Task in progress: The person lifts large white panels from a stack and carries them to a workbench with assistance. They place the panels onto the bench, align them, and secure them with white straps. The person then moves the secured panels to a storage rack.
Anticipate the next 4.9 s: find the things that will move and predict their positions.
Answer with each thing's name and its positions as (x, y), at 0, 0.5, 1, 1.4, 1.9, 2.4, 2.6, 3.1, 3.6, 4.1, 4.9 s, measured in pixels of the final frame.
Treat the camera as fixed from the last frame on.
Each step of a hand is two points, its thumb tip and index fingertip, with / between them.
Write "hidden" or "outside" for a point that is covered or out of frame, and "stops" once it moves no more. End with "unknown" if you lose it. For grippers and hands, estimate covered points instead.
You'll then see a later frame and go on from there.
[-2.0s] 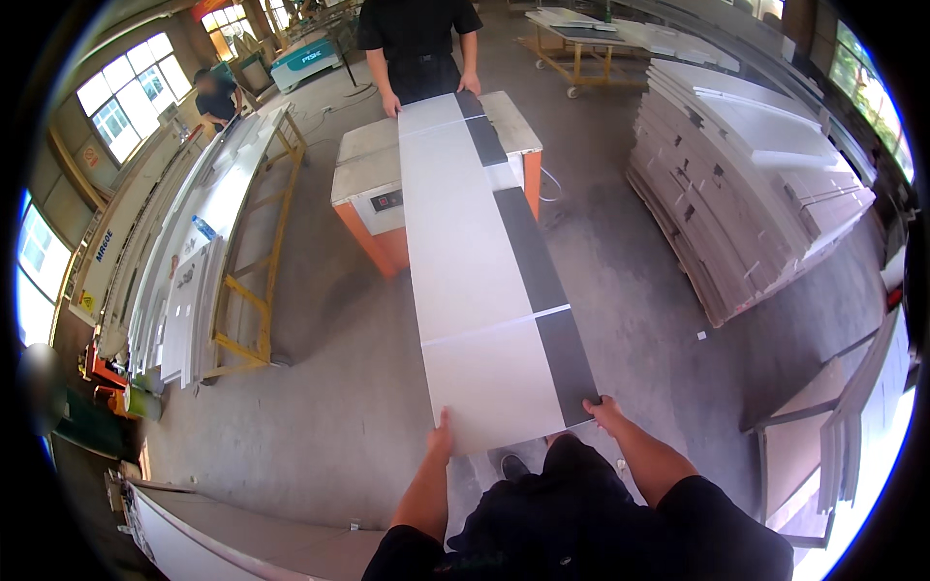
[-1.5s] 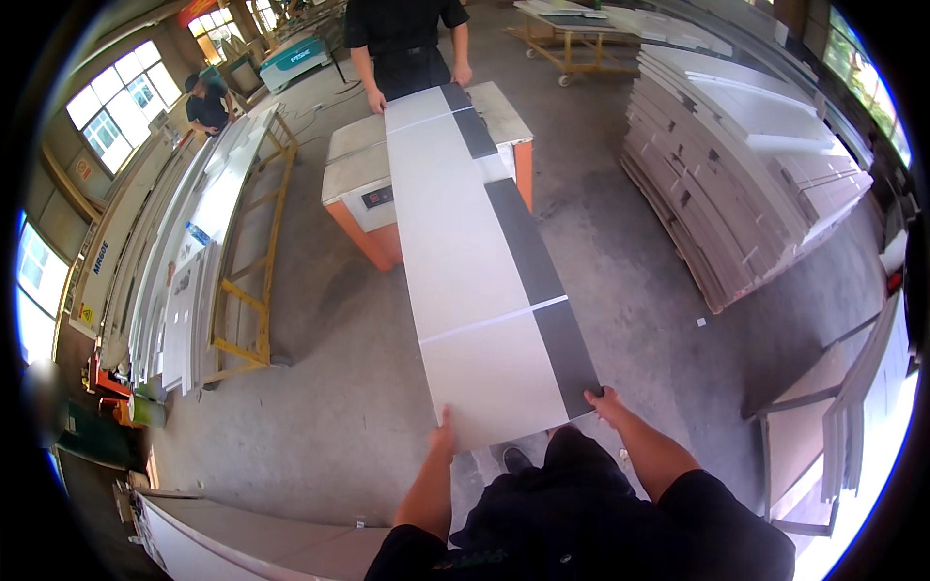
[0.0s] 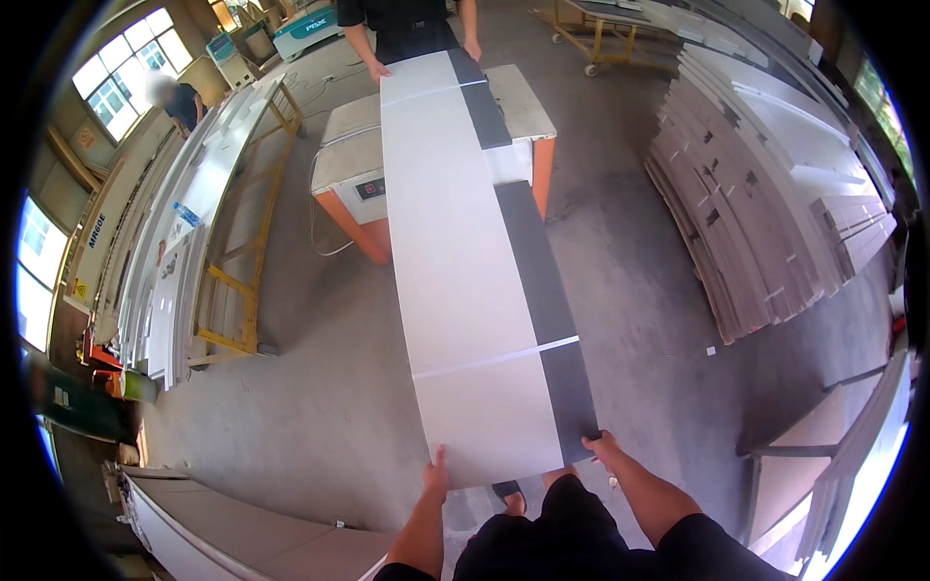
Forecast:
strapped bundle of white and dark grey panels: (462, 225) (457, 201) (515, 141) (616, 109) (691, 89) (750, 86) (777, 104) (796, 98) (789, 82) (789, 80) (815, 89)
left hand: (442, 446)/(434, 460) (390, 439)/(404, 443) (379, 396)/(386, 389) (481, 336)/(489, 338) (573, 241)/(579, 255) (643, 148)/(642, 164) (684, 159)/(678, 173) (720, 121)/(709, 131) (717, 89)/(714, 99) (705, 76)/(705, 84) (777, 106)/(783, 114)
right hand: (581, 439)/(591, 436) (597, 432)/(605, 426) (627, 404)/(629, 404) (703, 356)/(699, 366) (757, 304)/(748, 319) (793, 231)/(785, 249) (810, 239)/(801, 256) (810, 211)/(803, 225) (799, 158)/(795, 172) (787, 144)/(783, 156) (822, 138)/(820, 144)

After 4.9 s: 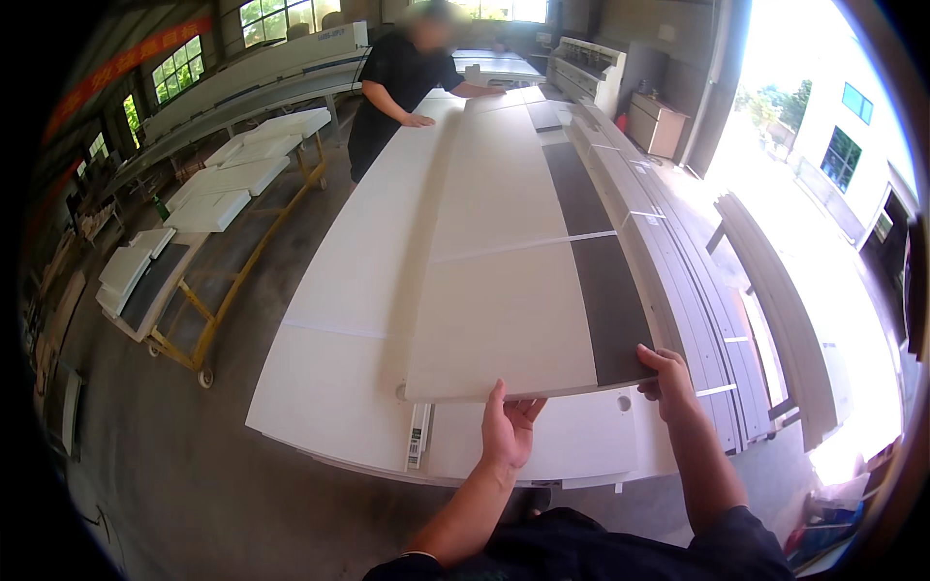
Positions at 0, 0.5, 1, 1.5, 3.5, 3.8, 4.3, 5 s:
strapped bundle of white and dark grey panels: (523, 192) (543, 212) (525, 225) (527, 231) (507, 253) (517, 256) (517, 281) (517, 281)
left hand: (498, 382)/(518, 372) (572, 392)/(586, 383) (529, 413)/(545, 408) (525, 419)/(523, 422) (514, 444)/(492, 415) (509, 435)/(485, 402) (499, 455)/(487, 428) outside
right hand: (642, 346)/(643, 364) (683, 358)/(686, 375) (645, 389)/(643, 402) (649, 381)/(653, 379) (637, 433)/(647, 415) (605, 413)/(618, 383) (577, 443)/(588, 412) (606, 561)/(592, 554)

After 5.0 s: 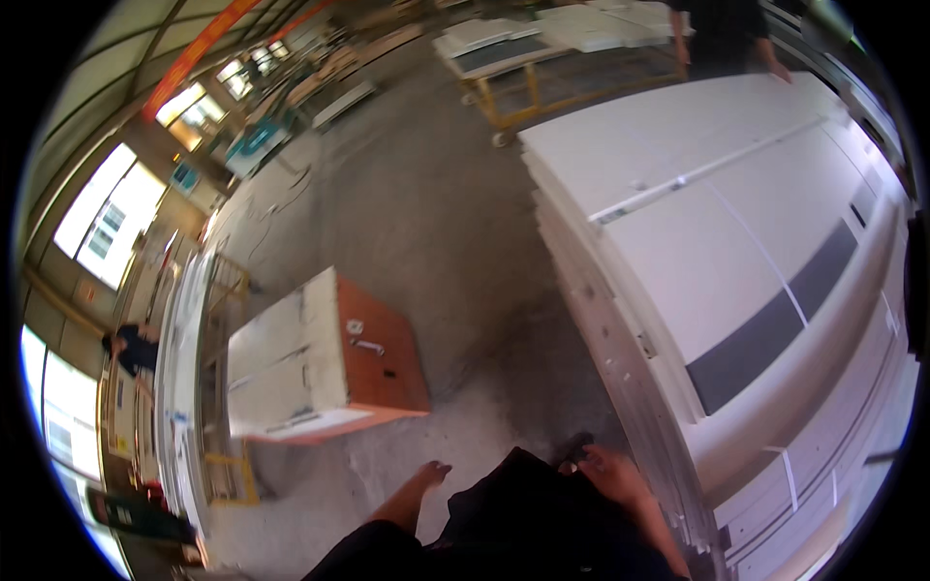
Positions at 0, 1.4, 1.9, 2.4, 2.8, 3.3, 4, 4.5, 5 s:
left hand: (457, 467)/(456, 461) outside (475, 578)/(474, 578) outside/(571, 580) outside outside outside outside outside

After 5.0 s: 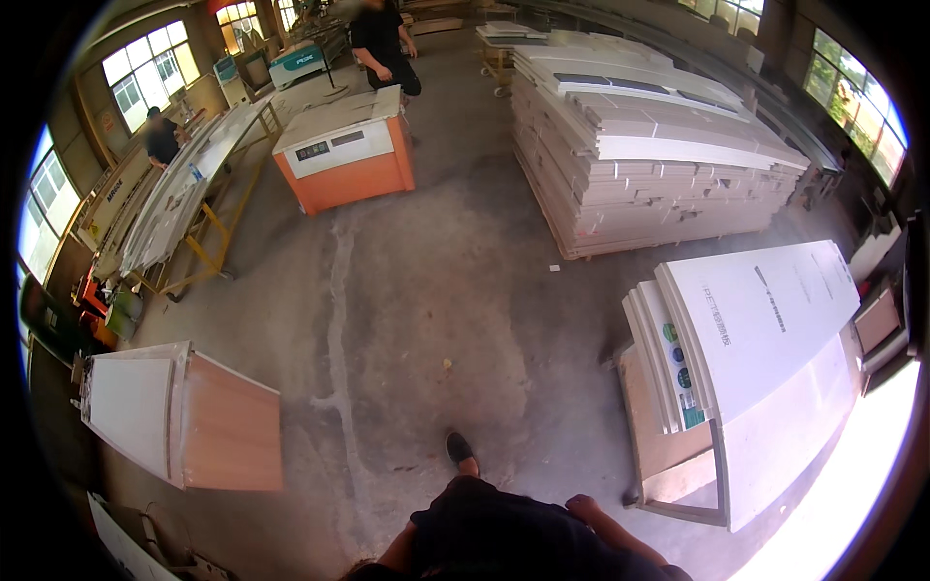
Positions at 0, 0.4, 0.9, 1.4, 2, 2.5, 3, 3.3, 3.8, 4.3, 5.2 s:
left hand: (432, 521)/(434, 523) (408, 458)/(405, 456) (400, 405)/(402, 410) (419, 358)/(420, 365) (408, 329)/(409, 335) (408, 333)/(408, 339) (406, 353)/(404, 360) (406, 337)/(406, 343) (365, 330)/(365, 334) (404, 264)/(404, 270) (569, 209)/(567, 215)
right hand: (567, 510)/(566, 506) (566, 452)/(566, 455) (558, 434)/(556, 429) (551, 310)/(551, 315) (545, 365)/(548, 370) (533, 336)/(534, 340) (533, 393)/(533, 396) (511, 422)/(512, 426) (450, 463)/(449, 464) (442, 386)/(443, 392) (504, 322)/(501, 327)

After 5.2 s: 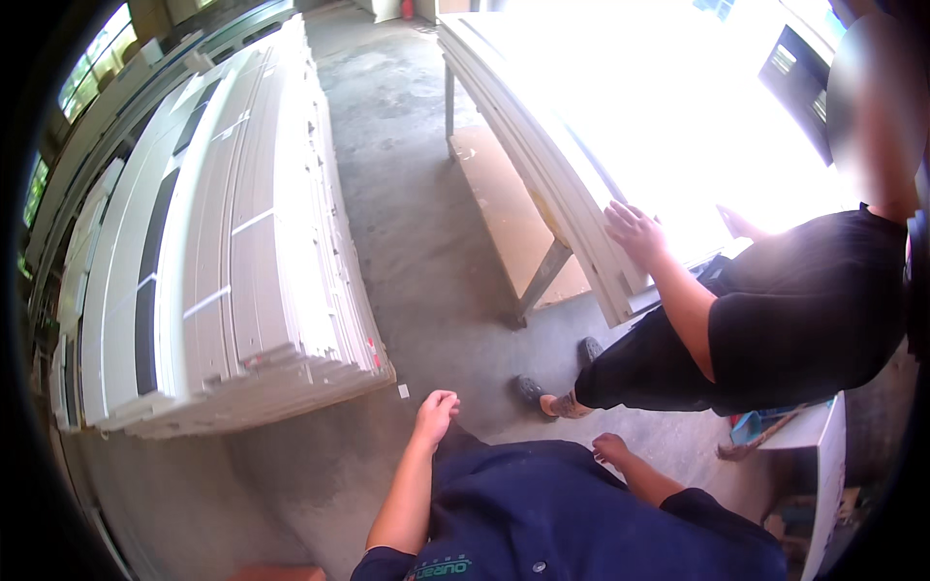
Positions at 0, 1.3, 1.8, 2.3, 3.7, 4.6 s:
white PET panel with printed logos: (610, 123) (610, 123) (610, 123) (610, 123) (527, 32) (549, 8)
left hand: (453, 395)/(457, 396) (373, 200)/(375, 206) (390, 70)/(393, 74) (379, 49)/(380, 53) (543, 37)/(546, 44) (560, 6)/(559, 15)
right hand: (590, 443)/(588, 444) (519, 281)/(519, 289) (463, 159)/(465, 167) (442, 121)/(444, 126) (457, 39)/(453, 46) (487, 37)/(479, 45)

